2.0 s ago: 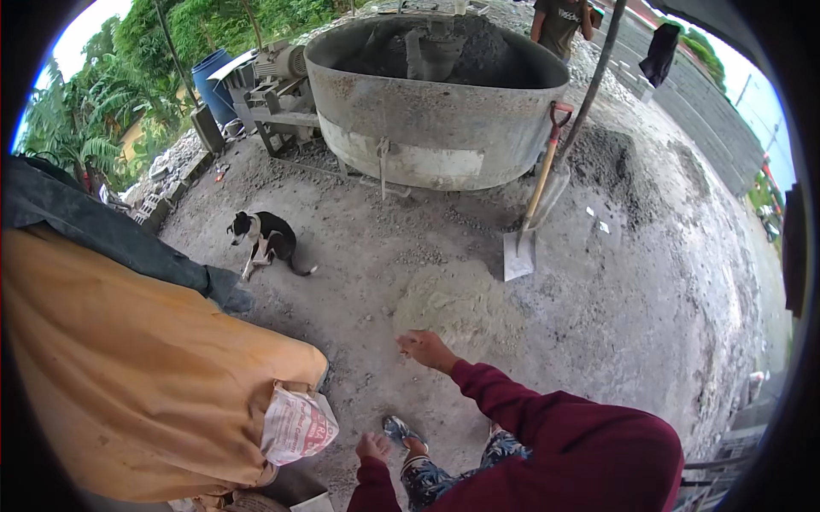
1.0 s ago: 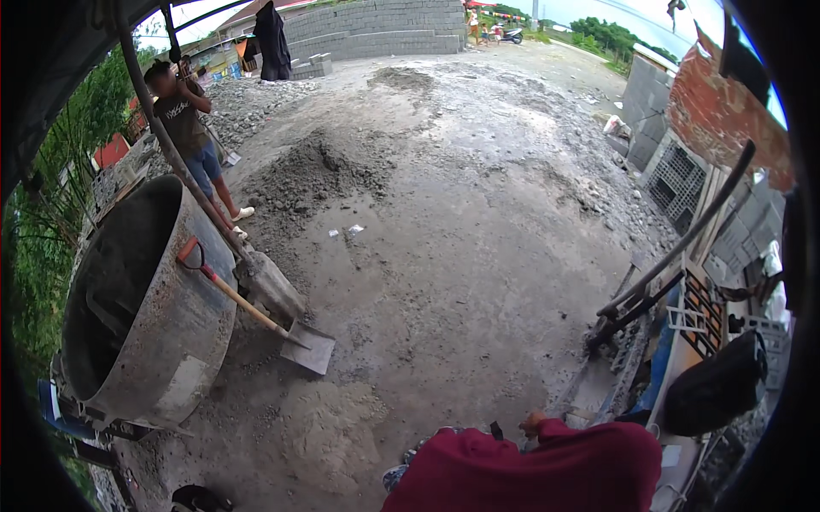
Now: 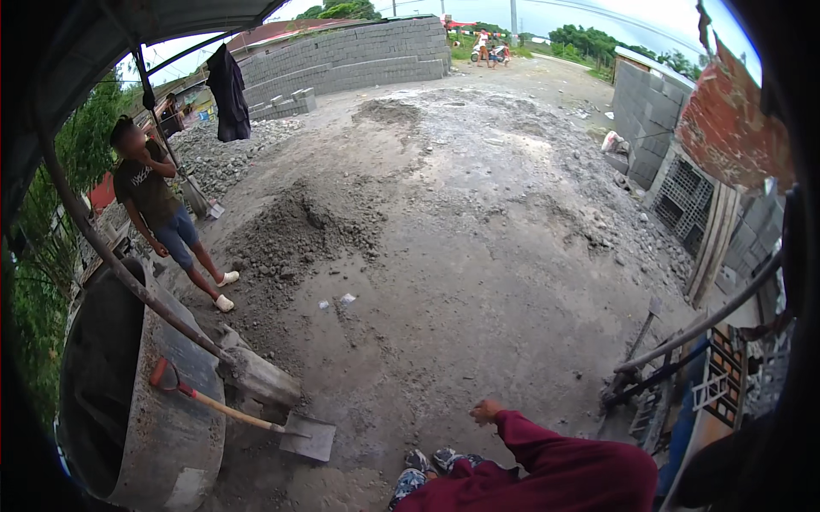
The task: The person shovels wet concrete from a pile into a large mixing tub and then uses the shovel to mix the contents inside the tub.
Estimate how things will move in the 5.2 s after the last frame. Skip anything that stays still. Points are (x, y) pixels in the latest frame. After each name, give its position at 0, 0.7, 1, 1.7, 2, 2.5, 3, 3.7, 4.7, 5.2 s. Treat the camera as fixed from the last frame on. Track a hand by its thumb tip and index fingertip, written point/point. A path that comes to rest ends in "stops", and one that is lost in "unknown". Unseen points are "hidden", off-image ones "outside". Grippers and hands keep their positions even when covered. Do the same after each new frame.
left hand: (366, 501)/(371, 504) (347, 441)/(348, 442) (370, 440)/(371, 442) (379, 434)/(380, 439) (378, 451)/(384, 458) (347, 462)/(352, 464) (188, 431)/(192, 430) unknown
right hand: (470, 416)/(474, 419) (504, 416)/(506, 419) (525, 429)/(527, 432) (545, 439)/(541, 445) (544, 432)/(543, 439) (460, 376)/(464, 379) (377, 321)/(383, 324) (95, 256)/(92, 238) (98, 268)/(91, 246) (100, 270)/(93, 249)

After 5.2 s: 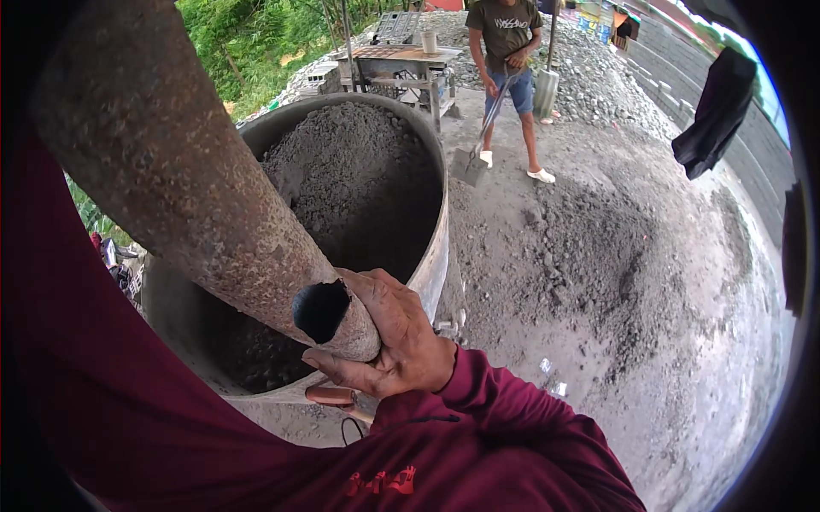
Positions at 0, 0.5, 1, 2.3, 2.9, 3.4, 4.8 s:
shovel with wooden shaft and red D-grip: (359, 415) (359, 415) (363, 452) outside (390, 511) (395, 510) outside
right hand: (319, 369)/(329, 274) (329, 361)/(333, 267) (524, 418)/(526, 415) (481, 454)/(485, 451) (446, 447)/(449, 444) (452, 422)/(455, 427) (395, 479)/(414, 487)

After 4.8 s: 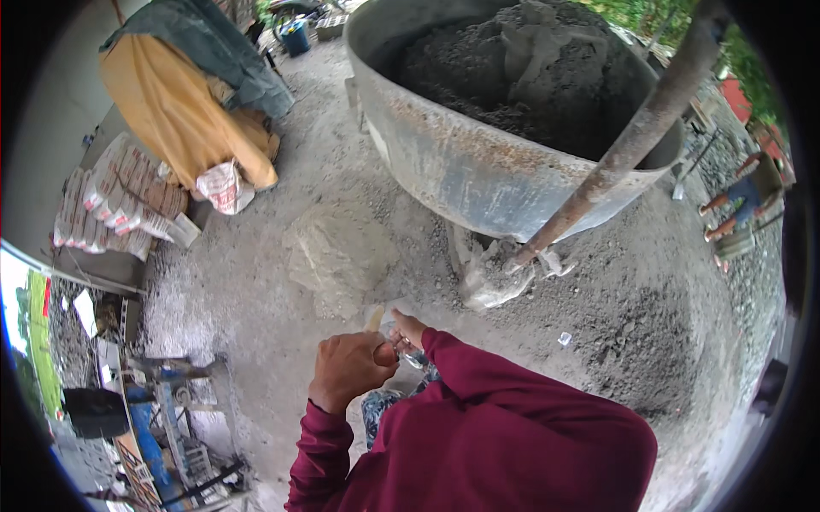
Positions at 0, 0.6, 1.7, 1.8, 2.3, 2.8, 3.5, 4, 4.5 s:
shovel with wooden shaft and red D-grip: (375, 320) (376, 419) (395, 350) (400, 358) (359, 349) (262, 203) (360, 97) (333, 137) (313, 182)
left hand: (406, 358)/(393, 346) outside (400, 450)/(416, 447) (407, 462)/(424, 459) (377, 500)/(395, 494) (233, 461)/(263, 464) (277, 236)/(255, 241) (274, 314)/(244, 311) (268, 355)/(284, 346)
right hand: (405, 304)/(403, 329) (373, 390)/(377, 390) (390, 334)/(392, 335) (392, 341)/(395, 342) (354, 331)/(359, 331) (258, 166)/(265, 172) (380, 66)/(382, 71) (356, 91)/(358, 98) (331, 113)/(340, 120)

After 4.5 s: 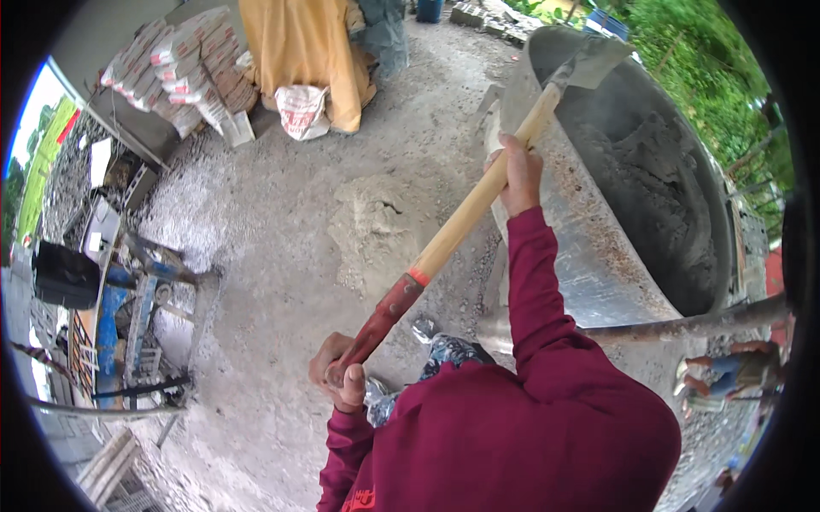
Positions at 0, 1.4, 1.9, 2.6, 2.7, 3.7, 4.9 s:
shovel with wooden shaft and red D-grip: (477, 205) (365, 338) (377, 367) (446, 176) (455, 166) (541, 197) (485, 138)
left hand: (360, 371)/(359, 352) (337, 426)/(352, 429) (350, 484)/(370, 484) (292, 424)/(332, 433) (291, 414)/(334, 423) (378, 369)/(367, 364) (334, 318)/(314, 314)
right hand: (503, 134)/(504, 144) (363, 319)/(365, 320) (373, 347)/(376, 348) (435, 111)/(436, 123) (447, 101)/(447, 113) (565, 129)/(564, 135) (508, 88)/(509, 96)

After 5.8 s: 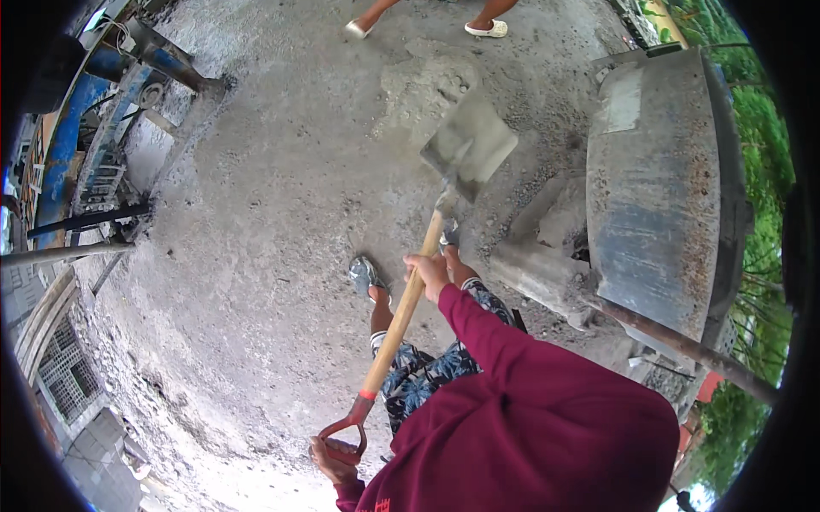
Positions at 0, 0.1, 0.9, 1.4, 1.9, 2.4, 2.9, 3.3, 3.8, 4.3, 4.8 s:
shovel with wooden shaft and red D-grip: (414, 288) (401, 308) (461, 211) (469, 234) (601, 171) (756, 207) (734, 281) (687, 283) (747, 258) (723, 215) (443, 198)
left hand: (310, 440)/(336, 446) (318, 445)/(344, 453) (411, 304)/(428, 313) (404, 382)/(426, 387) (419, 455)/(458, 443) (632, 457)/(627, 429) (630, 408)/(613, 367) (450, 375)/(428, 374) (509, 344)/(503, 329) (457, 275)/(451, 282) (286, 380)/(313, 386)
right hand: (407, 256)/(413, 260) (394, 279)/(399, 283) (453, 192)/(455, 192) (454, 212)/(458, 215) (569, 117)/(569, 129) (740, 139)/(733, 144) (735, 235)/(731, 238) (701, 241)/(697, 245) (769, 218)/(764, 225) (746, 179)/(738, 185) (442, 151)/(448, 158)

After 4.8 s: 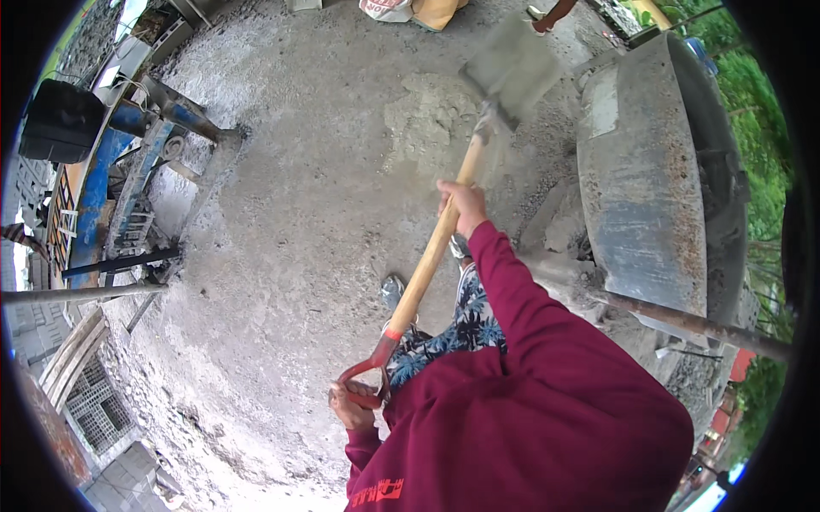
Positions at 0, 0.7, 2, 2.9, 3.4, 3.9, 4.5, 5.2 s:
shovel with wooden shaft and red D-grip: (447, 224) (413, 214) (554, 126) (698, 127) (639, 135) (521, 117) (312, 246) (394, 154)
left hand: (331, 386)/(354, 392) (364, 302)/(386, 321) (406, 359)/(436, 368) (633, 174)/(585, 133) (429, 168)/(415, 160) (310, 240)/(328, 246) (202, 332)/(217, 352) (320, 208)/(334, 227)
right hand: (443, 185)/(449, 190) (404, 214)/(408, 215) (535, 94)/(537, 105) (690, 109)/(686, 113) (659, 123)/(658, 133) (567, 65)/(570, 74) (308, 240)/(309, 243) (394, 145)/(397, 148)

